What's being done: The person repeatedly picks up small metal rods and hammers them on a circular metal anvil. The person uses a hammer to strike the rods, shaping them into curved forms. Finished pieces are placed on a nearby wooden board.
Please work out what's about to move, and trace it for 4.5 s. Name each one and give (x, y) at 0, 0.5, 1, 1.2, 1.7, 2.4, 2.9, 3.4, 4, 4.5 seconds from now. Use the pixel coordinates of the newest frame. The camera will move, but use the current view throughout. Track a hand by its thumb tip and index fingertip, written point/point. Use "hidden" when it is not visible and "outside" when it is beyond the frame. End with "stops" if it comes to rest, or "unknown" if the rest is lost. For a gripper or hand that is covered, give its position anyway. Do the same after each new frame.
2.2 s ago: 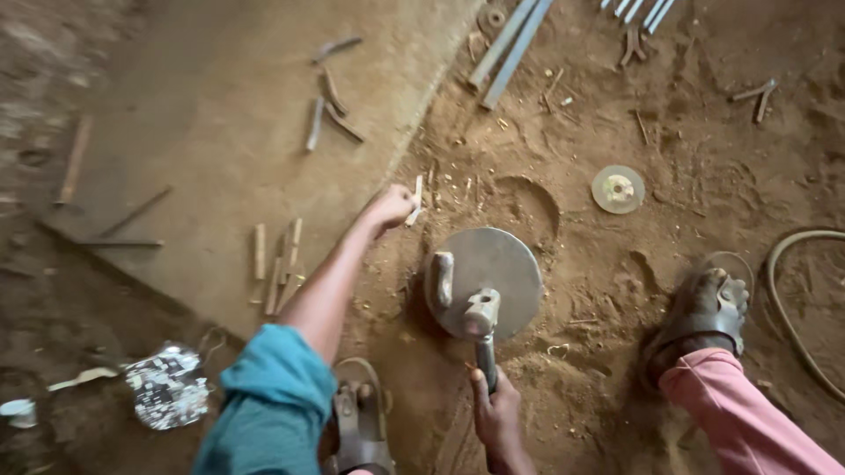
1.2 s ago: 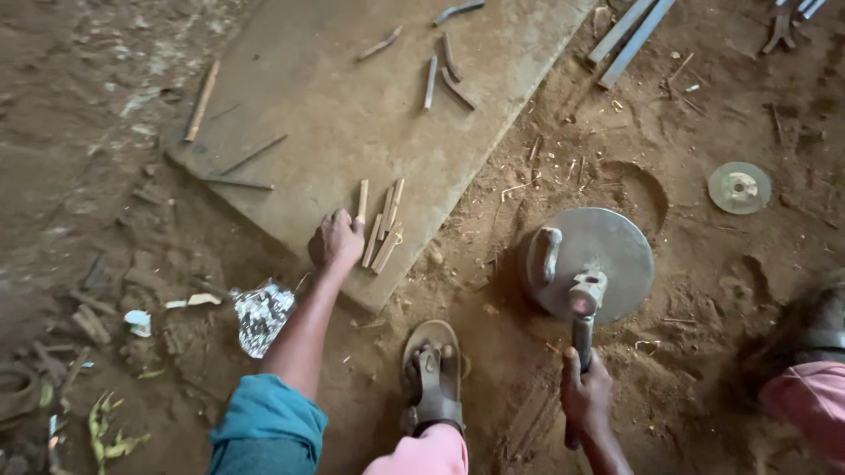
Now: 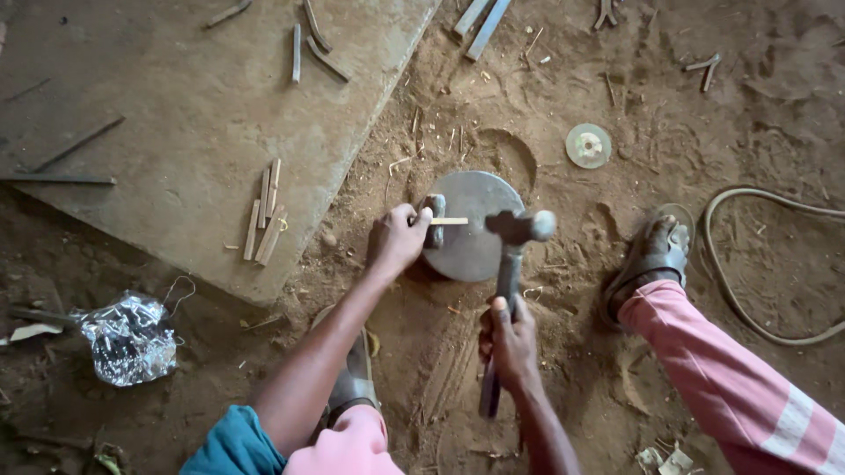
metal-headed hammer: (510, 280) (493, 269) (575, 275) (522, 266) (500, 265) (522, 261) (504, 269) (495, 277) (480, 275) (639, 319)
right hand: (497, 298)/(490, 306) (481, 286)/(480, 299) (504, 304)/(503, 307) (511, 292)/(504, 303) (497, 288)/(492, 298) (518, 289)/(511, 305) (494, 289)/(492, 307) (534, 285)/(518, 291) (491, 286)/(484, 299) (540, 298)/(529, 301)

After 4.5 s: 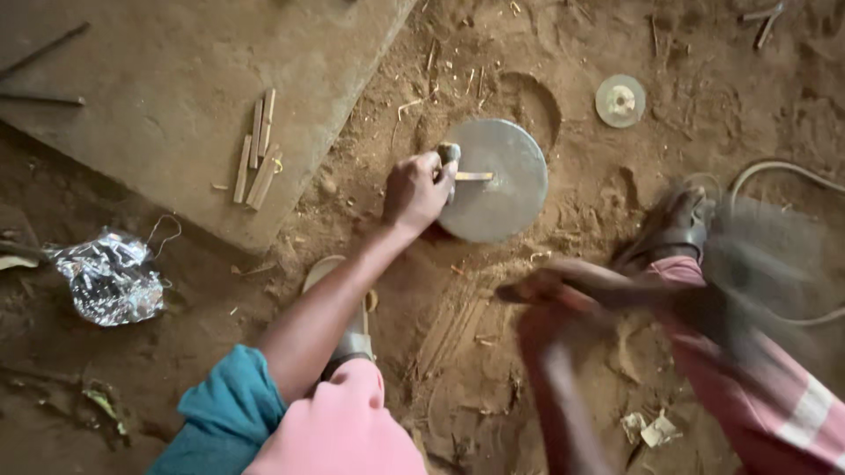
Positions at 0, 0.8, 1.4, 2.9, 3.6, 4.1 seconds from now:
metal-headed hammer: (667, 297) (509, 242) (536, 236) (486, 222) (533, 224) (546, 230)
left hand: (453, 163)/(441, 176) (433, 150)/(433, 195) (455, 165)/(439, 181) (455, 165)/(439, 172) (457, 162)/(444, 173) (459, 166)/(445, 177)
right hand: (559, 266)/(545, 267) (498, 257)/(497, 276) (520, 258)/(511, 273) (483, 258)/(493, 272) (525, 243)/(515, 263) (530, 242)/(513, 263)

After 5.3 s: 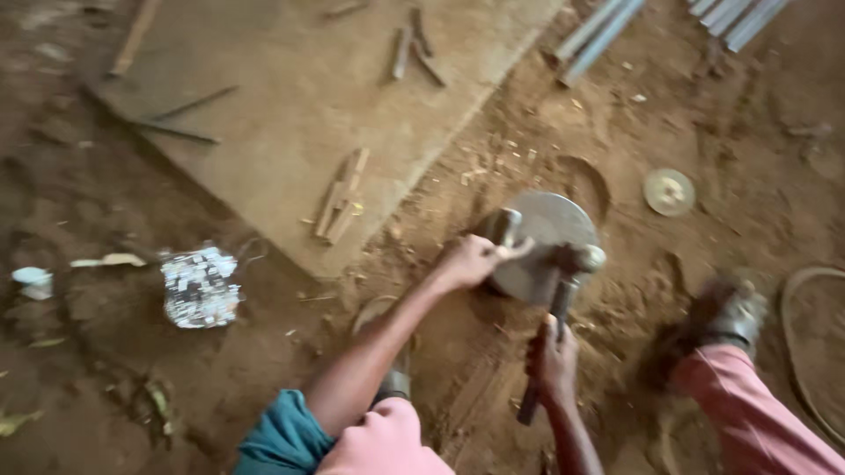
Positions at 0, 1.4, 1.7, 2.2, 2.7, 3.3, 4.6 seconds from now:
metal-headed hammer: (561, 303) (566, 298) (567, 296) (570, 293) (570, 290) (564, 304) (772, 317)
small rusty metal rod: (514, 251) (468, 54) stops
small rusty metal rod: (327, 210) (332, 199) (344, 225) (529, 225) (532, 232) (526, 237) (524, 242)
left hand: (506, 255)/(495, 259) (327, 214)/(318, 218) (352, 224)/(354, 218) (513, 216)/(516, 208) (525, 208)/(509, 211) (511, 222)/(500, 234) (509, 229)/(498, 243)
right hand: (550, 318)/(543, 335) (553, 315)/(546, 330) (555, 312)/(548, 327) (559, 307)/(552, 325) (556, 307)/(555, 312) (554, 318)/(544, 327) (691, 350)/(659, 340)

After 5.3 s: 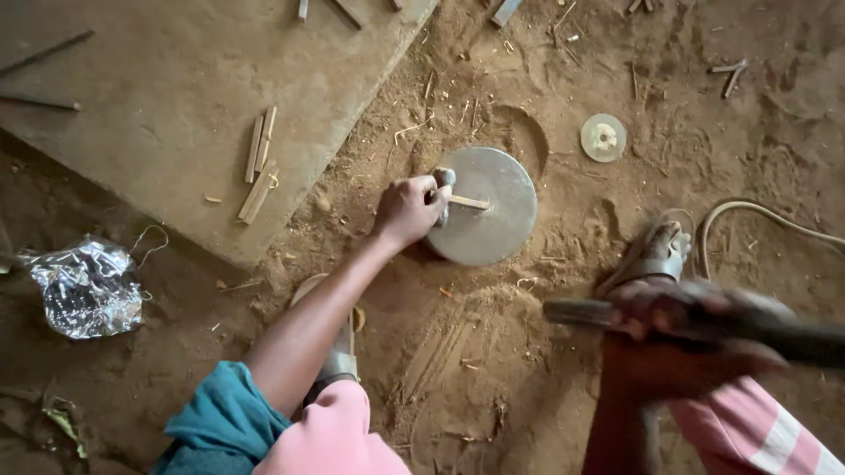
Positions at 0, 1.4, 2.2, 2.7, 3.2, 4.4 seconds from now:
metal-headed hammer: (739, 332) (495, 261) (520, 262) (507, 271) (515, 264) (524, 265)
left hand: (448, 190)/(432, 201) (449, 185)/(436, 193) (449, 189)/(432, 200) (414, 166)/(417, 215) (448, 187)/(431, 203) (445, 185)/(434, 204)
right hand: (732, 349)/(671, 315) (506, 268)/(494, 286) (503, 274)/(498, 293) (495, 281)/(495, 296) (507, 279)/(500, 300) (520, 278)/(514, 302)

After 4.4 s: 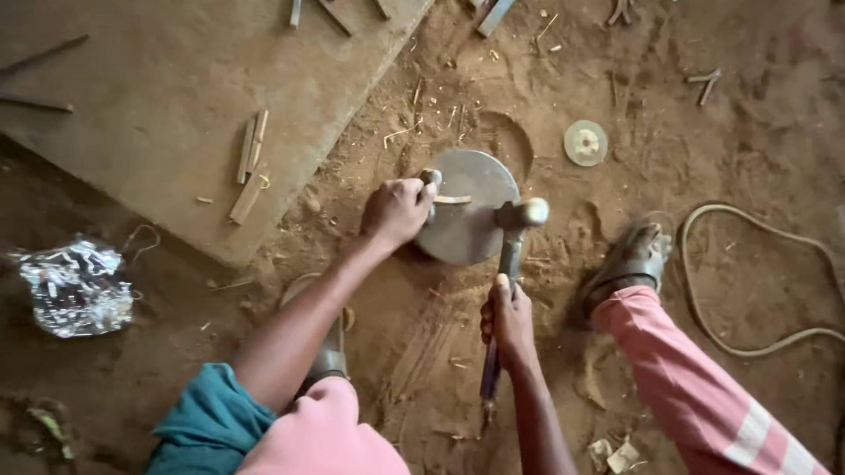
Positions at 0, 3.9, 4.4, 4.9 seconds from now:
metal-headed hammer: (510, 264) hidden hidden (473, 242)
right hand: (505, 277)/(499, 300) (700, 238)/(668, 244) (700, 242)/(667, 246) (534, 260)/(515, 265)

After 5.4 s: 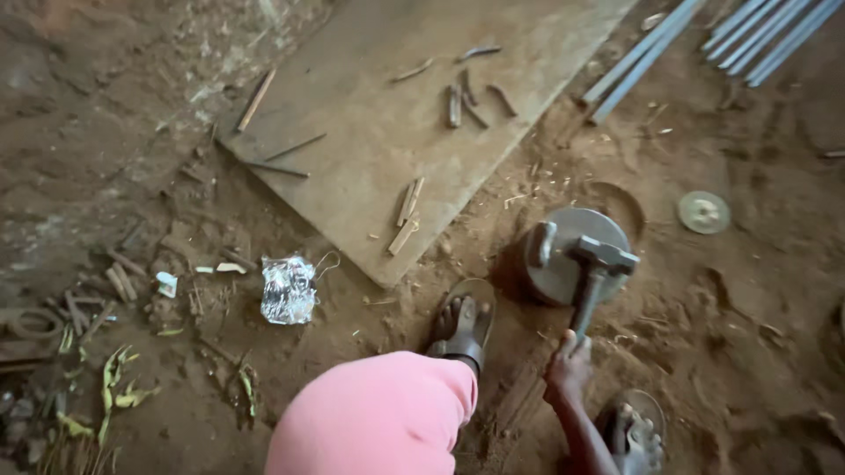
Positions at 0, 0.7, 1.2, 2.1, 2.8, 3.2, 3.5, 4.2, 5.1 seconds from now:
metal-headed hammer: (589, 290) (599, 314) (600, 311) (629, 319) (616, 306) (597, 300) (592, 310) (609, 302) (822, 381)
small rusty metal rod: (405, 205) (405, 205) (400, 212) (561, 253) (560, 253) (556, 255) (556, 258) (565, 254) (564, 255)
left hand: (351, 350)/(345, 349) (412, 228)/(393, 226) (401, 232)/(391, 238) (542, 255)/(530, 250) (548, 245)/(533, 251) (545, 246)/(525, 262) (547, 254)/(527, 272) (551, 247)/(538, 261) (551, 248)/(538, 261)
right hand: (570, 331)/(567, 341) (573, 351)/(567, 361) (584, 355)/(579, 369) (607, 343)/(601, 347) (604, 320)/(600, 320) (587, 317)/(585, 315) (583, 326)/(585, 321) (598, 323)/(595, 324) (775, 371)/(717, 356)

